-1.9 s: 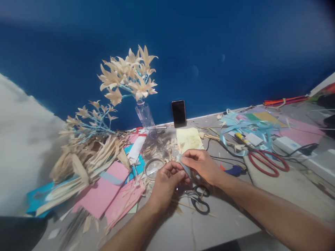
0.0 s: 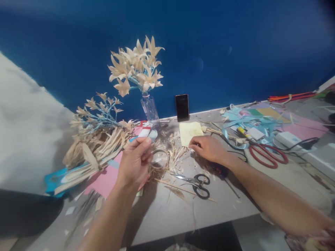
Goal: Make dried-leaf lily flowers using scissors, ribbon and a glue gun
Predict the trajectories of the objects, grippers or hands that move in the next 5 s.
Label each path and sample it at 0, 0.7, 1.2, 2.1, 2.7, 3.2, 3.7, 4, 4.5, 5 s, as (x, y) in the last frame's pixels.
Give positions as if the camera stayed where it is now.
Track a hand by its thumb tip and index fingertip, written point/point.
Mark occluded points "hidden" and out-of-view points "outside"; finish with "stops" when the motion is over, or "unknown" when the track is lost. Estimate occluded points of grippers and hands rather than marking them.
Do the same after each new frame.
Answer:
blue hot glue gun: (220, 169) (220, 169) (220, 160) (207, 149) (199, 164) (198, 163) (196, 167) (199, 168) (196, 172) (196, 162)
short light blue ribbon strip: (153, 135) (166, 147) (172, 148) (173, 148) (174, 151) stops
left hand: (154, 143)/(147, 147) (167, 151)/(158, 156) (172, 150)/(163, 155) (173, 149)/(168, 154) (175, 152)/(170, 157) (175, 152)/(169, 155) (175, 153)/(170, 156) (174, 153)/(168, 156) (172, 154)/(165, 160) (172, 153)/(165, 160)
right hand: (191, 144)/(191, 148) (225, 139)/(225, 142) (229, 164)/(219, 161) (207, 162)/(202, 158) (200, 179)/(197, 166) (201, 169)/(197, 165) (199, 172)/(197, 169) (202, 173)/(196, 167) (201, 174)/(197, 170) (203, 168)/(197, 165)

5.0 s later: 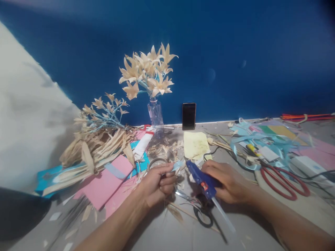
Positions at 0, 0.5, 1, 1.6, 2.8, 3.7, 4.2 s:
blue hot glue gun: (202, 180) (202, 187) (204, 179) (296, 120) (225, 170) stops
small dried-leaf lily on a stem: hidden hidden (185, 163) (185, 163) (180, 162) (182, 154) (183, 154)
left hand: (176, 165)/(168, 172) (174, 164)/(166, 174) (177, 166)/(170, 172) (176, 166)/(167, 170) (177, 166)/(171, 172) (181, 168)/(181, 163) (181, 168)/(181, 162)
right hand: (209, 188)/(203, 183) (213, 189)/(202, 183) (208, 187)/(205, 184) (278, 132)/(281, 119) (174, 172)/(179, 174) (181, 165)/(185, 167) (180, 167)/(185, 166)

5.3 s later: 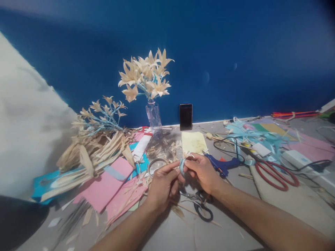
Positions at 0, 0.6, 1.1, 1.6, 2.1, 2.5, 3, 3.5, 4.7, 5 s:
short light blue ribbon strip: (182, 167) (184, 171) (183, 170) (183, 173) (177, 170) (179, 169) stops
small dried-leaf lily on a stem: (187, 156) (190, 158) (187, 160) (188, 165) (185, 163) (188, 164) (187, 163) (182, 160) (186, 165) (185, 163)
left hand: (181, 168)/(182, 163) (181, 171)/(183, 166) (185, 172)/(184, 171) (183, 175)/(181, 177) (177, 166)/(175, 173) (176, 170)/(177, 175) (183, 172)/(179, 178) (179, 168)/(175, 177) (174, 172)/(177, 176) (179, 170)/(178, 176)
right hand: (182, 161)/(187, 166) (184, 165)/(188, 167) (182, 169)/(186, 169) (182, 176)/(183, 171) (182, 170)/(187, 169) (181, 171)/(184, 168) (183, 169)/(184, 170) (182, 170)/(182, 168) (180, 177)/(182, 171) (181, 172)/(185, 172)

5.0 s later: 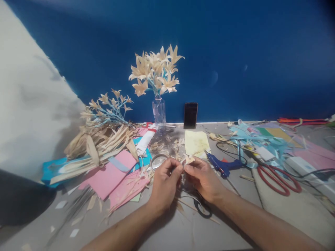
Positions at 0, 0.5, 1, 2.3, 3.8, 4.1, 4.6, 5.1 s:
blue hot glue gun: (222, 165) (222, 165) (222, 165) (222, 165) (219, 166) (221, 167) (219, 186) (211, 183)
small dried-leaf lily on a stem: (188, 160) (183, 156) (188, 161) (189, 158) (193, 160) stops
left hand: (182, 165)/(181, 172) (182, 165)/(176, 172) (178, 166)/(179, 170) (180, 167)/(181, 169) (176, 168)/(180, 170) (174, 164)/(177, 166) (176, 167)/(180, 170) (176, 169)/(182, 170)
right hand: (185, 167)/(188, 168) (183, 163)/(186, 164) (181, 170)/(187, 168) (183, 165)/(187, 166) (236, 167)/(223, 162) (232, 165)/(222, 161) (222, 187)/(213, 179) (214, 184)/(208, 181)

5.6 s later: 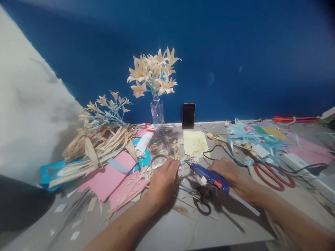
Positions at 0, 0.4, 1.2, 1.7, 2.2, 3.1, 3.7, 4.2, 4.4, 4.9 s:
blue hot glue gun: (210, 178) (210, 180) (209, 179) (208, 179) (209, 177) (222, 164) (226, 163) stops
small dried-leaf lily on a stem: (190, 159) (190, 159) (190, 159) (189, 159) (190, 158) (191, 159) (192, 159) (196, 157) (197, 156) (195, 158)
left hand: (174, 167)/(180, 169) (175, 168)/(181, 169) (174, 168)/(180, 170) (174, 168)/(180, 170) (175, 167)/(180, 171) (177, 165)/(180, 169) (177, 166)/(181, 169) (181, 167)/(183, 172) (185, 165)/(183, 172) (187, 167)/(183, 177)
right hand: (213, 181)/(210, 181) (212, 183)/(210, 182) (209, 181)/(211, 183) (211, 182)/(211, 183) (209, 181)/(212, 183) (231, 164)/(224, 161) (193, 165)/(196, 166) (190, 162)/(194, 160) (193, 161)/(195, 160) (196, 170)/(194, 164)

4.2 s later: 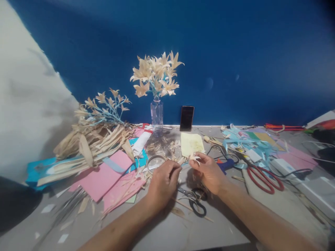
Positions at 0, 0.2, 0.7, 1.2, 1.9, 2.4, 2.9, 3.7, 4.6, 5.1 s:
left hand: (179, 168)/(181, 173) (183, 166)/(181, 173) (186, 168)/(181, 178) (185, 169)/(182, 175) (181, 168)/(180, 174) (187, 171)/(183, 178) (184, 168)/(178, 175) (187, 171)/(182, 178) (181, 169)/(178, 172) (176, 165)/(178, 169)
right hand: (189, 163)/(192, 161) (192, 162)/(193, 162) (194, 171)/(192, 166) (192, 164)/(192, 163) (193, 169)/(190, 166) (192, 165)/(193, 165) (188, 168)/(188, 165) (190, 167)/(187, 163) (187, 170)/(186, 171) (186, 175)/(188, 173)

